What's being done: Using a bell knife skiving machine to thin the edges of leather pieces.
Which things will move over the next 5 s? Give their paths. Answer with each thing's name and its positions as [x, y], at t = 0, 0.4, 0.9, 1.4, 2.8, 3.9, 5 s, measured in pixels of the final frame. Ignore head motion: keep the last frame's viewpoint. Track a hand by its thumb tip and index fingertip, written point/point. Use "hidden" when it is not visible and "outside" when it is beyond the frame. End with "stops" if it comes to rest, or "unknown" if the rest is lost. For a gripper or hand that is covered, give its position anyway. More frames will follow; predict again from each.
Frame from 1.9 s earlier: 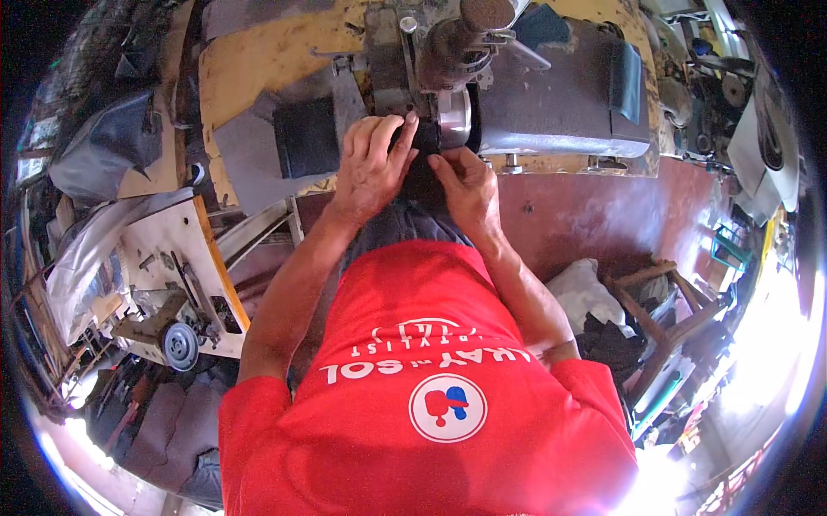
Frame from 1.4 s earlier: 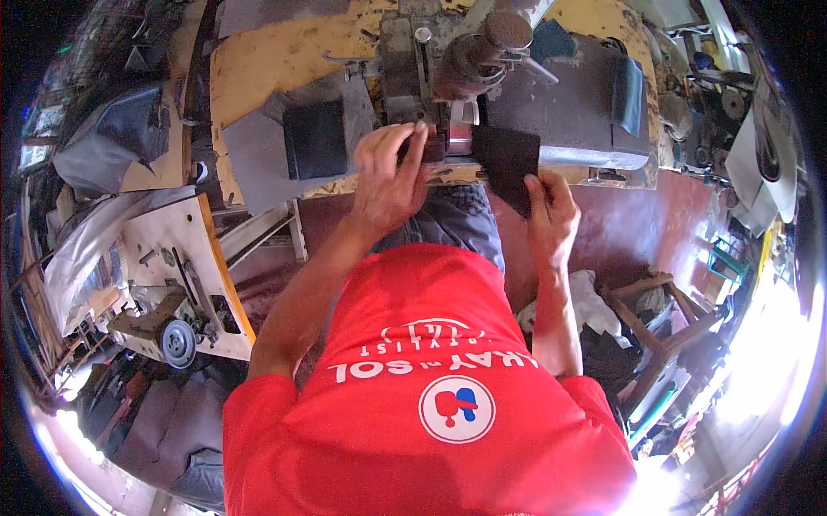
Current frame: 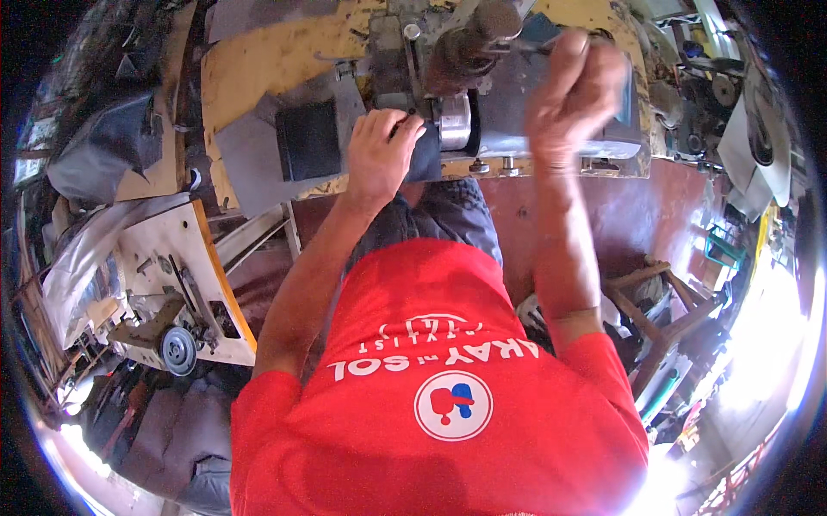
dark rectangular leather piece: [421, 157] [425, 150] [449, 152] [488, 192] [425, 150] [547, 157] [612, 63]
left hand: [422, 135]/[421, 122] [412, 151]/[415, 117] [422, 155]/[421, 120] [446, 210]/[407, 129] [410, 137]/[403, 125] [394, 160]/[381, 123] [296, 150]/[278, 143]
right hand: [566, 30]/[560, 50] [443, 185]/[461, 142] [467, 170]/[465, 145] [513, 216]/[512, 177] [516, 109]/[533, 90] [564, 177]/[583, 164] [599, 75]/[626, 73]

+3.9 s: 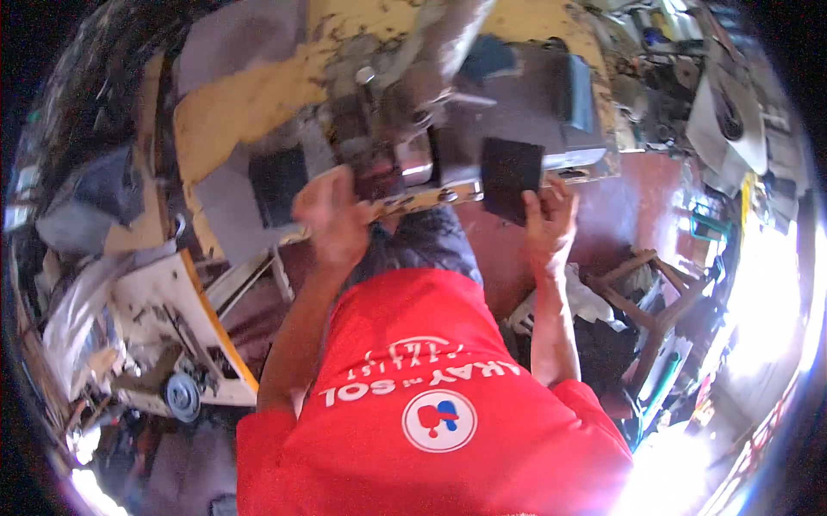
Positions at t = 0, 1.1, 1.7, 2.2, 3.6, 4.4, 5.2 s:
dark rectangular leather piece: [510, 178] [568, 71] [555, 99] stops
dark rectangular leather piece: [279, 184] [279, 184] [279, 184] [282, 186] [377, 216] [377, 215] [384, 205]
metal lever handle of the skiving machine: [472, 99] [472, 99] [472, 99] [472, 99] [472, 99] [461, 74] [474, 96]
left hand: [363, 201]/[346, 168] [272, 195]/[254, 190] [284, 181]/[256, 176] [275, 183]/[264, 174] [360, 214]/[339, 185] [376, 174]/[365, 163] [376, 186]/[377, 162]
right hand: [529, 195]/[547, 179] [556, 85]/[583, 78] [572, 93]/[592, 78] [395, 241]/[387, 226] [394, 227]/[393, 221] [472, 66]/[496, 68] [394, 231]/[399, 204]

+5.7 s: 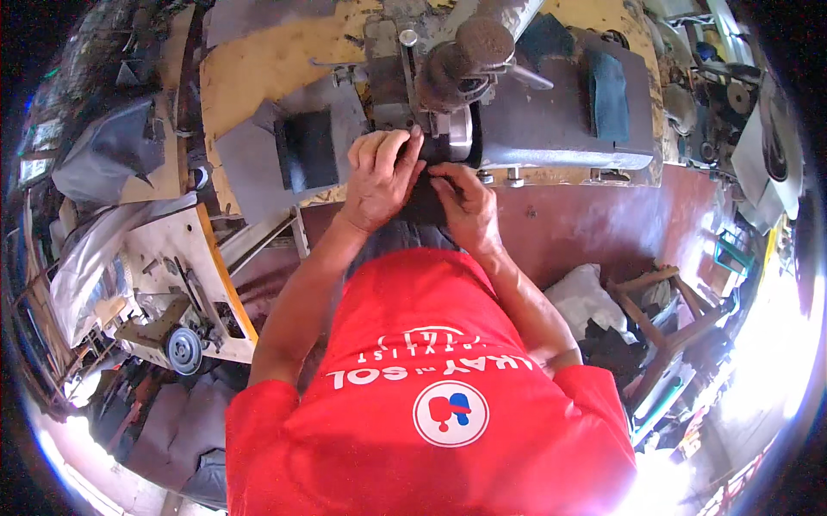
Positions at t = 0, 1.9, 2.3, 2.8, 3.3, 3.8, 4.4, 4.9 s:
dark rectangular leather piece: [428, 178] [420, 163] [421, 161] [456, 158] [454, 226] [410, 183] [422, 174] [419, 172]
metal lever handle of the skiving machine: [530, 76] [521, 57] [525, 69] [525, 69] [525, 69] [515, 51] [522, 61] [528, 70]
left hand: [417, 165]/[420, 133] [406, 146]/[414, 130] [410, 161]/[413, 131] [420, 158]/[420, 129] [448, 236]/[452, 177] [409, 146]/[406, 138] [419, 140]/[414, 133] [410, 161]/[412, 130]
right hand: [434, 183]/[435, 172] [518, 77]/[527, 68] [429, 200]/[439, 175] [478, 175]/[476, 164] [484, 234]/[468, 217] [540, 53]/[540, 47] [538, 64]/[533, 62] [420, 199]/[424, 169]

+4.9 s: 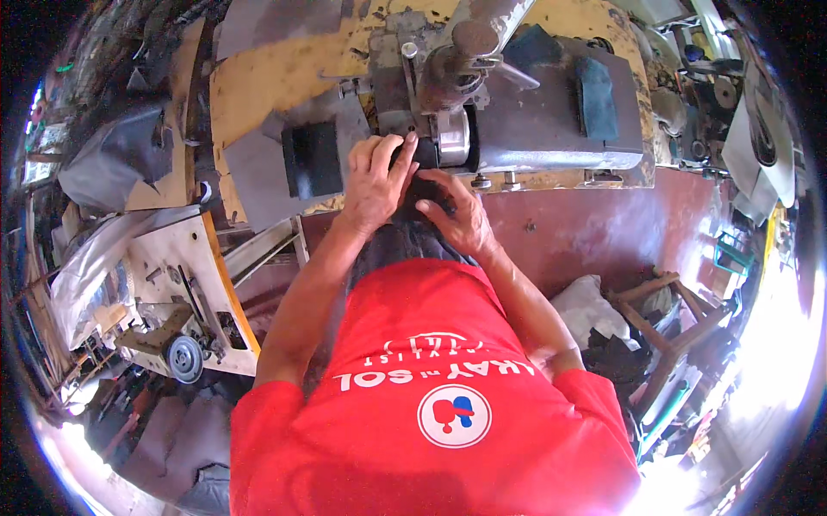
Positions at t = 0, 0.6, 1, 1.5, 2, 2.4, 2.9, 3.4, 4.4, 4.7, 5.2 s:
dark rectangular leather piece: [421, 178] [491, 175] [436, 193] [408, 173] [414, 168] [421, 170] [424, 172] [431, 170] [504, 174] [508, 173] [517, 177]
left hand: [413, 167]/[415, 136] [426, 174]/[427, 140] [418, 199]/[434, 169] [391, 160]/[402, 147] [393, 155]/[405, 141] [408, 169]/[410, 135] [415, 171]/[419, 138] [422, 171]/[424, 139] [409, 140]/[488, 156] [453, 148]/[495, 157] [481, 176]/[492, 169]
right hand: [423, 203]/[426, 174] [504, 193]/[501, 179] [444, 194]/[450, 181] [542, 52]/[542, 49] [530, 76]/[523, 72] [438, 190]/[454, 173] [441, 179]/[444, 180] [448, 178]/[445, 178] [463, 247]/[468, 221] [479, 245]/[480, 221] [494, 233]/[499, 207]

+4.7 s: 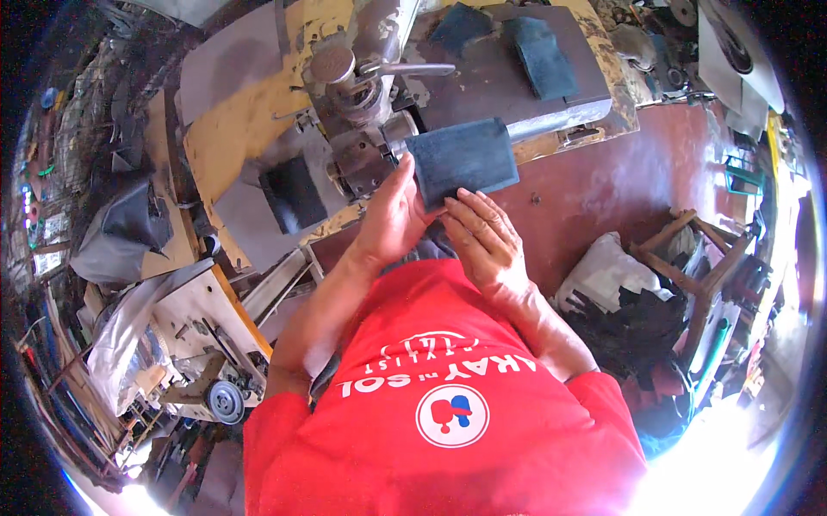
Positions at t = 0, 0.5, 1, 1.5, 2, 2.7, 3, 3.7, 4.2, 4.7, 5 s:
dark rectangular leather piece: [463, 161] [475, 162] [593, 73] [541, 47] [523, 56] stops
dark rectangular leather piece: [296, 193] [296, 193] [296, 193] [296, 193] [294, 194] [364, 197] [380, 191] [391, 186] [390, 182] [436, 172] [375, 214]
metal lever handle of the skiving machine: [421, 70] [421, 70] [421, 70] [421, 70] [421, 70] [421, 70] [421, 70] [434, 58] [453, 62] stops
left hand: [400, 153]/[449, 148] [438, 171]/[449, 161] [360, 185]/[368, 172] [263, 194]/[257, 184] [276, 175]/[262, 170] [342, 180]/[319, 154] [378, 182]/[373, 159] [391, 175]/[382, 149] [382, 182]/[372, 151] [392, 179]/[379, 150] [429, 239]/[442, 207]
right hand: [457, 238]/[449, 216] [469, 223]/[464, 197] [597, 83]/[605, 75] [524, 79]/[532, 57] [542, 108]/[542, 85] [395, 217]/[387, 176] [434, 165]/[432, 135] [435, 58]/[438, 49] [401, 215]/[394, 192] [458, 179]/[452, 168] [449, 223]/[433, 214]

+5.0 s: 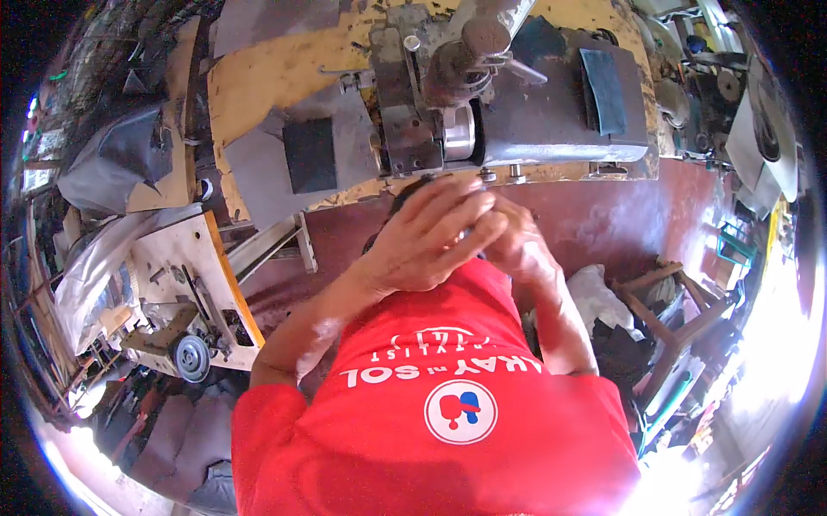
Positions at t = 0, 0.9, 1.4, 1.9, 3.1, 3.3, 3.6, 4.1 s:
dark rectangular leather piece: [411, 196] [418, 164] [419, 165] [424, 166] [431, 181] [415, 179] [426, 189] [428, 185]
metal lever handle of the skiving machine: [526, 71] [525, 45] [525, 70] [525, 70] [525, 70] [517, 62] [526, 46] [521, 56]
left hand: [461, 234]/[492, 207] [413, 131]/[409, 125] [408, 130]/[405, 122] [418, 162]/[422, 135] [426, 179]/[429, 155] [417, 152]/[409, 142] [424, 145]/[412, 138] [430, 139]/[415, 133]
right hand: [480, 223]/[468, 210] [547, 43]/[567, 30] [510, 105]/[533, 78] [431, 186]/[430, 167] [476, 164]/[482, 147] [537, 73]/[542, 51] [553, 48]/[564, 40] [534, 56]/[537, 59]

